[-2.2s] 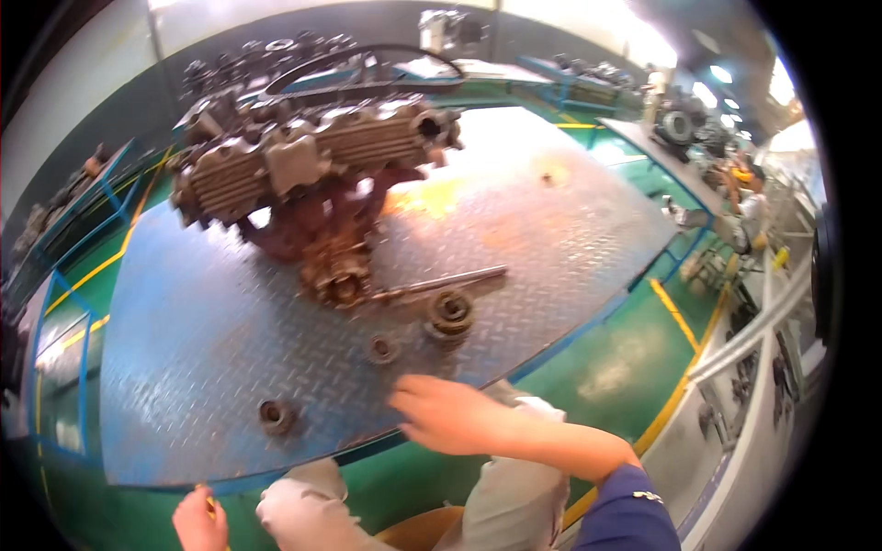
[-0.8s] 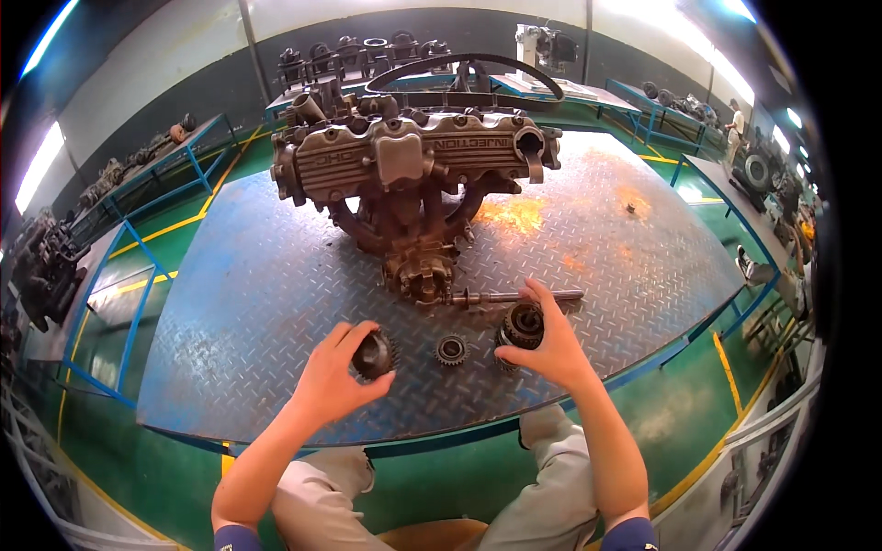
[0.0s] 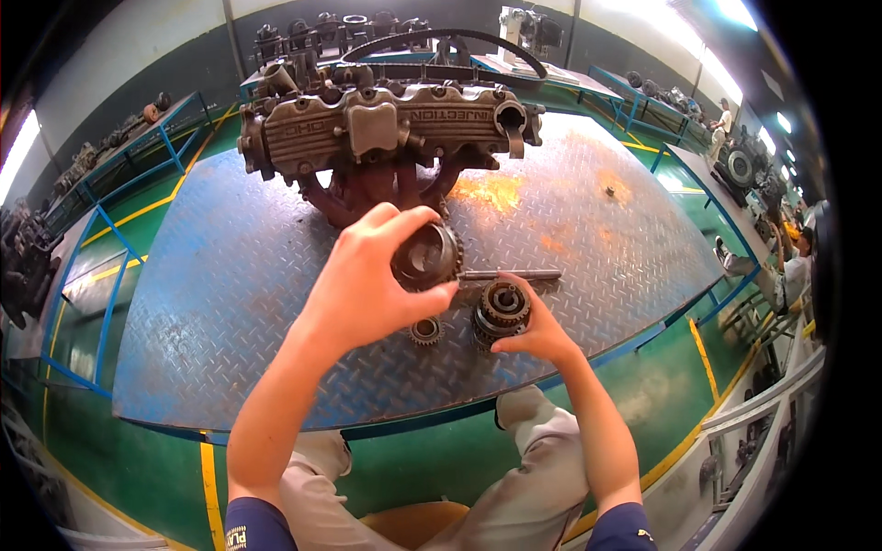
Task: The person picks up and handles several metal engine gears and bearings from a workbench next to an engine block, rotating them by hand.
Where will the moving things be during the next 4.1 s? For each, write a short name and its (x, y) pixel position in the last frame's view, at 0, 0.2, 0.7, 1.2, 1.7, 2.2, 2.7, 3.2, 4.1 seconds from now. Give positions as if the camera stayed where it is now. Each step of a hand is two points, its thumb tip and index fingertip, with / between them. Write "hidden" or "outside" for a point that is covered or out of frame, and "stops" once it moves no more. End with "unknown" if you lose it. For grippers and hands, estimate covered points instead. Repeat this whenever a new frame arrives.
large gear with cup-shaped hub: (426, 256) (402, 250) (397, 233) (401, 233) (406, 238) (412, 250) (443, 284) (467, 318) (462, 321)
ball bearing: hidden hidden hidden hidden hidden (476, 312) (476, 312) (481, 305) (488, 295)
shaft with stacked gears: (500, 318) (500, 318) (498, 317) (498, 319) (484, 325) (447, 338) (455, 344) (444, 347) (444, 347)
brownish gear with recessed face: (506, 302) (506, 301) (506, 300) (506, 302) (490, 309) (447, 325) (461, 328) hidden hidden
left hand: (444, 287)/(431, 220) (423, 277)/(410, 212) (414, 261)/(400, 199) (419, 259)/(403, 199) (421, 267)/(405, 206) (426, 279)/(414, 216) (448, 312)/(448, 252) (462, 344)/(469, 295) (392, 295)/(387, 275)
right hand: (491, 347)/(499, 280) (492, 361)/(488, 303) (489, 350)/(490, 308) (488, 351)/(492, 307) (474, 360)/(474, 319) (442, 372)/(441, 329) (445, 372)/(444, 323) (472, 375)/(473, 284) (485, 313)/(489, 286)

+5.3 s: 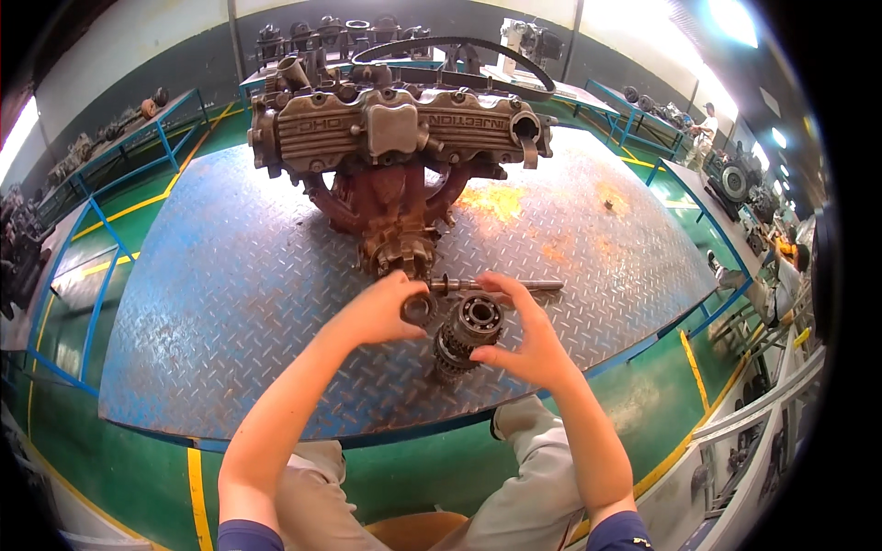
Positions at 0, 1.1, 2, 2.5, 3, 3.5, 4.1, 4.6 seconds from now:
small steel gear: (416, 309) (489, 301) (489, 302) (482, 303) (485, 302) (483, 303) (444, 287) (435, 285)
ball bearing: (480, 314) hidden hidden hidden hidden hidden (468, 318) (497, 309)
left hand: (417, 338)/(427, 298) (474, 338)/(504, 265) (463, 327)/(478, 275) (481, 330)/(496, 273) (476, 329)/(494, 276) (476, 327)/(493, 277) (440, 311)/(461, 259) (424, 308)/(456, 256)
right hand: (474, 351)/(484, 282) (475, 356)/(503, 279) (533, 306)/(514, 267) (545, 314)/(522, 266) (543, 314)/(515, 269) (491, 343)/(495, 291) (473, 340)/(486, 292) (483, 332)/(517, 279)

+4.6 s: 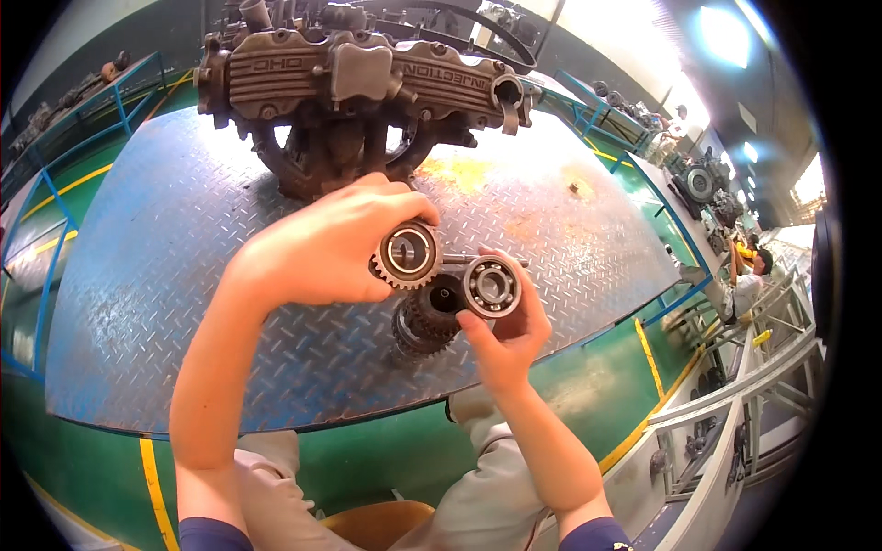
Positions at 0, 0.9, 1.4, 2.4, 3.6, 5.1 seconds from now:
large gear with cup-shaped hub: (440, 302) (440, 302) (440, 302) (440, 302) (448, 304) (505, 270)
small steel gear: (407, 253) (453, 269) (422, 265) (353, 281) (360, 302) (357, 303)
ball bearing: (491, 285) (472, 265) (432, 265) (346, 268) (355, 293) (357, 293)
left hand: (388, 282)/(428, 223) (444, 302)/(483, 233) (430, 307)/(448, 239) (349, 310)/(368, 261) (349, 325)/(361, 285) (342, 315)/(357, 287)
right hand: (455, 312)/(495, 253) (455, 290)/(483, 254) (429, 297)/(444, 267) (458, 301)/(469, 248) (431, 348)/(441, 268) (477, 293)/(500, 254)

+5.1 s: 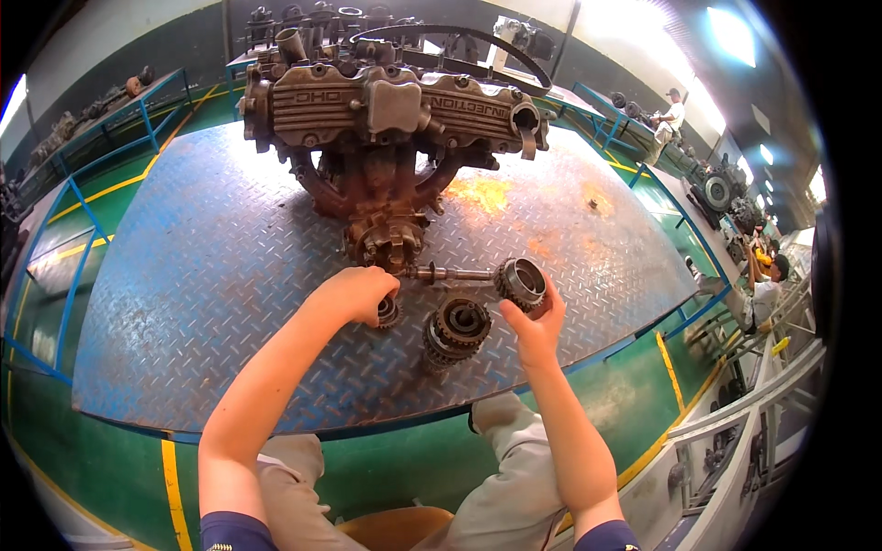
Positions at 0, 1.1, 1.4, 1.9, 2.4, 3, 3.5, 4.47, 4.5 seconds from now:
large gear with cup-shaped hub: (521, 282) (505, 325) (510, 313) (506, 314) (512, 319) (512, 319) (512, 319) hidden hidden
ball bearing: (386, 304) (377, 303) (387, 300) hidden hidden (324, 299) stops
brownish gear with recessed face: (462, 321) (462, 321) (462, 321) (462, 321) (461, 317) (473, 306) (515, 277) (519, 308) (518, 308)
wide dark toothed gear: hidden hidden hidden hidden hidden (443, 330) (457, 328) (404, 300) (391, 306)
left hand: (370, 326)/(384, 299) (365, 324)/(379, 296) (376, 322)/(392, 295) (336, 321)/(329, 300) (322, 318)/(311, 300) (417, 356)/(432, 299) (451, 359)/(466, 293) (400, 335)/(402, 280) (386, 337)/(387, 283)
right hand: (496, 304)/(518, 268) (489, 340)/(516, 330) (497, 325)/(523, 320) (503, 311)/(534, 294) (443, 352)/(462, 285) (446, 340)/(471, 277) (492, 292)/(525, 256) (502, 325)/(521, 292) (502, 325)/(520, 291)

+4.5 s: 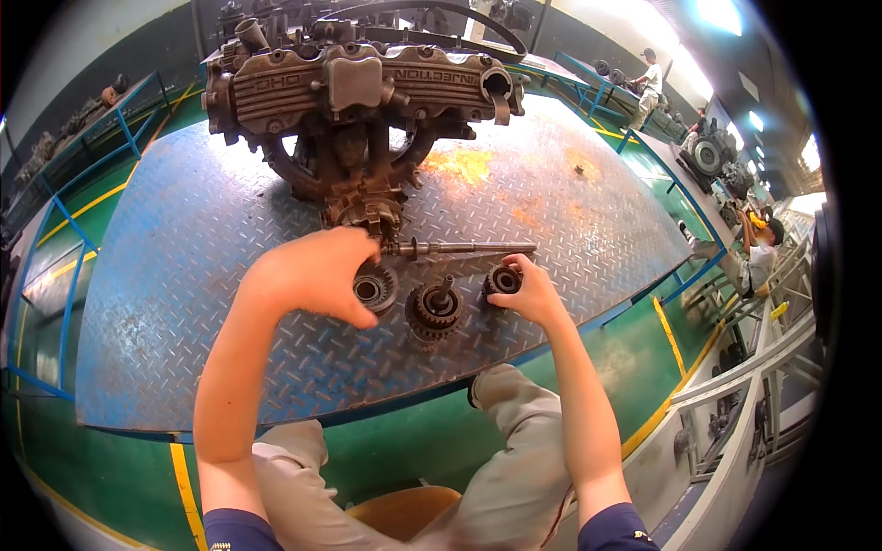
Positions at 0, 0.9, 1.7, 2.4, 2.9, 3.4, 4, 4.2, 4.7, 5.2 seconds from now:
brownish gear with recessed face: (504, 280) (485, 291) stops
wide dark toothed gear: (372, 287) hidden hidden hidden hidden hidden hidden hidden hidden (350, 333)
thick gear with shiny inner ring: (438, 300) (443, 302) (461, 277) (501, 256) stops
left hand: (369, 319)/(366, 264) (340, 359)/(330, 337) (360, 346)/(353, 325) (435, 329)/(434, 287) (440, 320)/(434, 283) (439, 317)/(432, 287) (434, 324)/(429, 290) (434, 323)/(430, 289) (435, 323)/(438, 288) (431, 324)/(440, 292)
right hand: (491, 298)/(508, 262) (439, 330)/(448, 281) (450, 304)/(464, 256) (488, 268)/(508, 238) (490, 268)/(509, 238) (487, 272)/(507, 242) stops

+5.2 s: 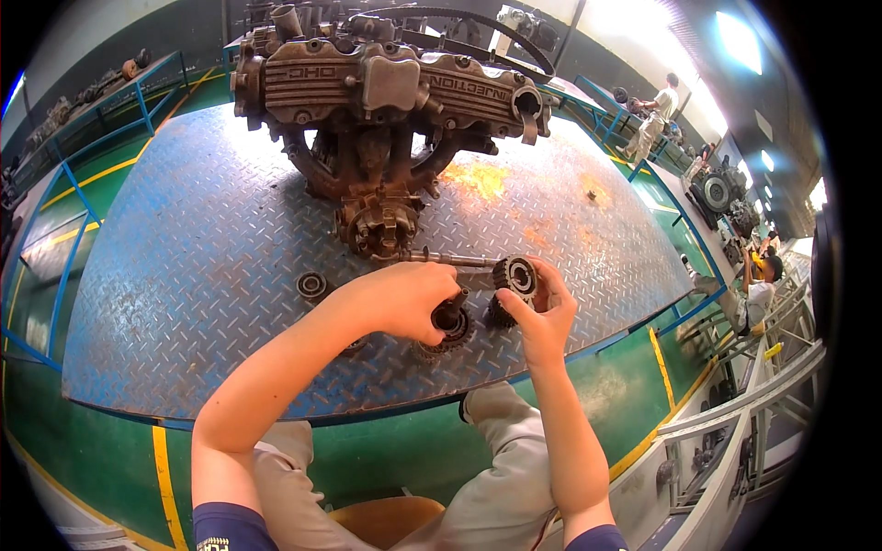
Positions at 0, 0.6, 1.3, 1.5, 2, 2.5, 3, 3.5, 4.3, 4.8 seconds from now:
thick gear with shiny inner ring: (515, 277) (507, 280) (496, 283) (492, 284) (489, 285) (482, 289) (473, 305) (487, 285) (485, 296) (488, 293)
left hand: (436, 335)/(447, 304) (433, 336)/(452, 302) (423, 337)/(439, 301) (428, 341)/(439, 299) (432, 327)/(437, 283) (429, 291)/(433, 274) (466, 268)/(465, 263) (485, 289)/(488, 266) (463, 314)/(484, 277) (458, 301)/(481, 271)

